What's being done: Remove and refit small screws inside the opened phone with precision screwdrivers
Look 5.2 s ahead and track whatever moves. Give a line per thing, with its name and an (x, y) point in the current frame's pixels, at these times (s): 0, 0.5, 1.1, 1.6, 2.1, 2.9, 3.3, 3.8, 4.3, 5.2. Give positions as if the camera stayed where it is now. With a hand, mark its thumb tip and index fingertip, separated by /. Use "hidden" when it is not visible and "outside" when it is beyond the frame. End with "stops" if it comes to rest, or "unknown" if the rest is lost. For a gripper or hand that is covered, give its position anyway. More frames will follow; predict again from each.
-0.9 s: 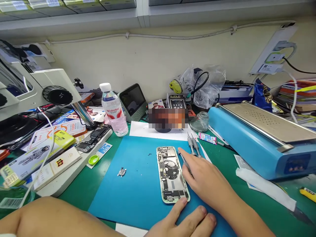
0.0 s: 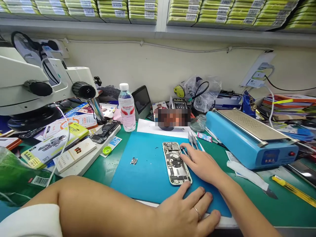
left hand: (210, 235)/(218, 209) outside/(216, 209) outside/(215, 212) outside/(213, 214) outside/(211, 215) outside/(210, 214) outside/(210, 213) outside/(212, 212) outside/(214, 216) outside/(215, 213)
right hand: (179, 154)/(180, 147) (178, 154)/(179, 147) (177, 153)/(179, 147) (176, 152)/(177, 145) (176, 152)/(176, 146) (178, 145)/(179, 145) (180, 145)/(180, 148) (189, 139)/(181, 150) (180, 148)/(181, 145) (210, 155)/(206, 153)

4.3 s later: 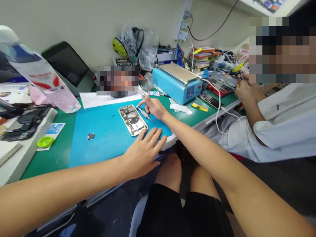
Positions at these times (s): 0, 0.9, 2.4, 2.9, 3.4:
right hand: (138, 106)/(139, 105) (159, 102)/(157, 102) (201, 173)/(204, 169) unknown

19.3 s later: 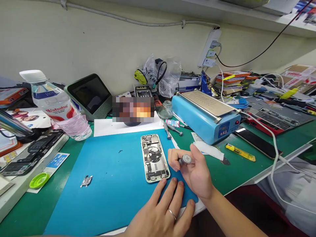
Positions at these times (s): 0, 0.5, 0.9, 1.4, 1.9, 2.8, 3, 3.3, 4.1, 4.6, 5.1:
gray precision screwdriver: (185, 160) (182, 165) (181, 156) (176, 149) (175, 153) (163, 155) (161, 156) (160, 161) (162, 158) (160, 158) (155, 165)
left hand: (187, 215)/(192, 198) (187, 213)/(192, 199) (188, 204)/(193, 196) (187, 210)/(192, 196) (184, 211)/(192, 196) (187, 210)/(192, 197) (186, 211)/(193, 198) (190, 219)/(194, 203) (187, 211)/(193, 198) stops
right hand: (188, 141)/(181, 170) (189, 145)/(181, 174) (197, 150)/(174, 162) (180, 143)/(174, 129) (171, 157)/(171, 140) (161, 161)/(162, 140) (160, 163)/(159, 143) (159, 166)/(158, 145) (160, 165)/(160, 144) (160, 164)/(159, 144) (158, 168)/(151, 154)

